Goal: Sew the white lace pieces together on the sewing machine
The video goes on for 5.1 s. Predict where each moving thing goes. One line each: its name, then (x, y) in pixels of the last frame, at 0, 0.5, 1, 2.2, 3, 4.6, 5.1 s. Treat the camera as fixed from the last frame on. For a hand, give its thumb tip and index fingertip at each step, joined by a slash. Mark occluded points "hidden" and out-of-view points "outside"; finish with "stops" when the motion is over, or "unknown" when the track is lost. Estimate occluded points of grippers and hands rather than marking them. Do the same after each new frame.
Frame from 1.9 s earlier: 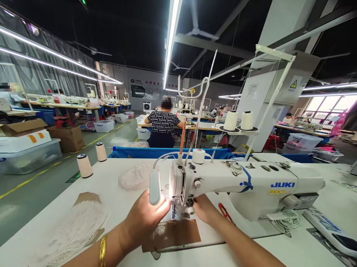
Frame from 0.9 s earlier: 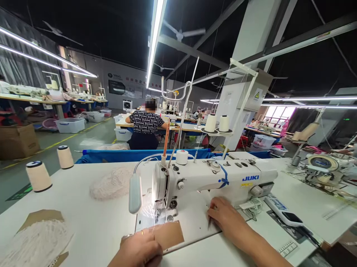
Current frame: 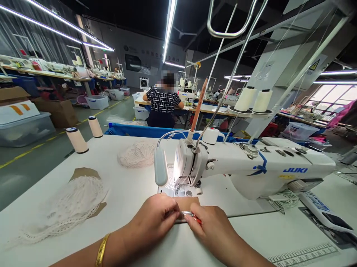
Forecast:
orange thread snips: (192, 217) (187, 213) hidden (220, 201) stops
white lace piece: (170, 178) (170, 178) (169, 188) (162, 184) (162, 185) (163, 185) (166, 190)
left hand: (175, 210)/(174, 219) (174, 206)/(172, 216) (168, 190)/(171, 195) (170, 191)/(167, 196) (170, 191)/(167, 195) (170, 191)/(173, 194) (170, 190)/(171, 197)
right hand: (189, 213)/(200, 224) (186, 212)/(188, 219) (190, 189)/(191, 193) (175, 186)/(178, 194) (176, 187)/(180, 196) (174, 188)/(177, 192) (172, 184)/(172, 189)

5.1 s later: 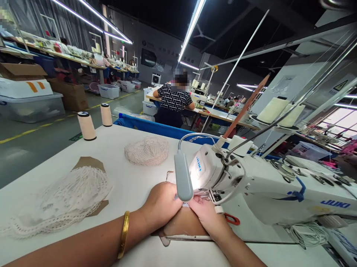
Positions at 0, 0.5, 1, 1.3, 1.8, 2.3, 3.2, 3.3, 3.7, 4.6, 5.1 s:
white lace piece: (184, 202) (186, 201) (186, 199) (188, 204) (188, 223) (188, 230) (192, 234) (191, 233) (193, 231) (194, 230) (189, 225)
left hand: (179, 197)/(179, 206) (181, 197)/(182, 203) (175, 196)/(179, 198) (174, 205)/(176, 213) (175, 214)/(177, 223) (173, 219)/(179, 228) (178, 223)/(188, 226) (179, 223)/(189, 227) (179, 221)/(189, 226) (171, 234)/(188, 224) (175, 216)/(187, 211)
right hand: (182, 192)/(180, 196) (187, 192)/(184, 194) (206, 218)/(198, 217) (203, 210)/(189, 202) (210, 233)/(198, 241) (204, 227)/(190, 227) (211, 217)/(199, 219) (207, 223)/(190, 217) (212, 211)/(203, 216) (218, 209)/(208, 212) (208, 217)/(194, 218)

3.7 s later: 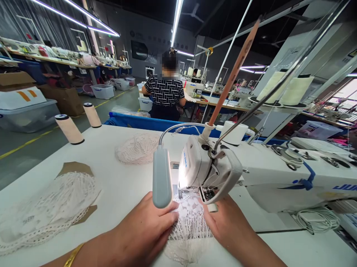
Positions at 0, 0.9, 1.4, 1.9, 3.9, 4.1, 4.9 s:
orange thread snips: (231, 211) (231, 211) (231, 211) (231, 211) (231, 211) (231, 211) (215, 217)
white lace piece: (188, 230) (190, 229) (183, 224) (181, 217) (182, 205) (181, 200) (176, 193)
left hand: (171, 223)/(183, 227) (166, 234)/(183, 222) (168, 216)/(181, 209) (170, 206)/(180, 201) (170, 229)/(182, 236) (170, 225)/(181, 224) (169, 203)/(175, 200)
right hand: (208, 206)/(200, 212) (214, 204)/(204, 209) (204, 214)/(189, 217) (200, 207)/(189, 211) (197, 223)/(181, 224) (198, 219)/(184, 220) (210, 205)/(200, 207)

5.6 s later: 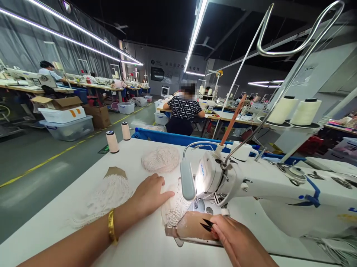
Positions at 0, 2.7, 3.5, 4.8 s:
orange thread snips: (215, 228) (196, 225) (195, 239) hidden
white lace piece: (175, 206) (176, 233) hidden (198, 261)
left hand: (167, 193)/(165, 191) (185, 214)/(181, 210) unknown
right hand: (217, 227)/(215, 237) (192, 227)/(194, 236) (192, 234)/(184, 231) (240, 229)/(233, 216)

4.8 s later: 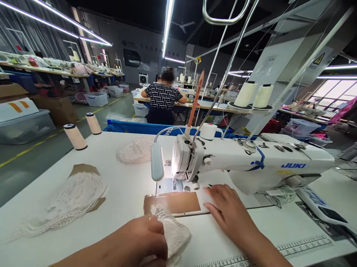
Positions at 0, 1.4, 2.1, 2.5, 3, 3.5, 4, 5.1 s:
white lace piece: (172, 234) (170, 224) (165, 222) (167, 224) (171, 222) stops
left hand: (158, 250)/(162, 262) (163, 206)/(161, 206) (160, 205)/(162, 202) (164, 201)/(167, 197) (166, 211)/(173, 201) unknown
right hand: (209, 199)/(204, 190) (183, 208)/(180, 213) (198, 183)/(201, 192) (175, 209)/(172, 200) (179, 197)/(179, 203) (178, 202)/(175, 199) (180, 200)/(178, 206) (180, 197)/(180, 206)

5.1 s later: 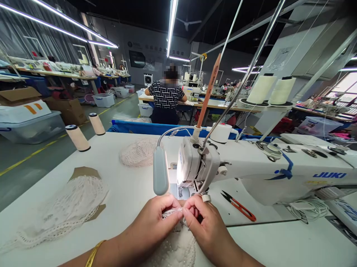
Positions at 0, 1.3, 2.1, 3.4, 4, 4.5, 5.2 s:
white lace piece: (178, 240) (175, 230) (171, 229) (176, 200) (177, 206) (176, 200) (177, 196)
left hand: (183, 210)/(177, 219) (174, 202)/(181, 203) (171, 202)/(181, 197) (177, 202)/(173, 209) (171, 218)/(180, 226) (171, 210)/(181, 217) (172, 215)/(180, 220)
right hand: (187, 208)/(187, 218) (191, 204)/(183, 209) (192, 202)/(183, 205) (186, 198)/(183, 208) (190, 216)/(187, 226) (191, 212)/(183, 216) (194, 210)/(189, 220)

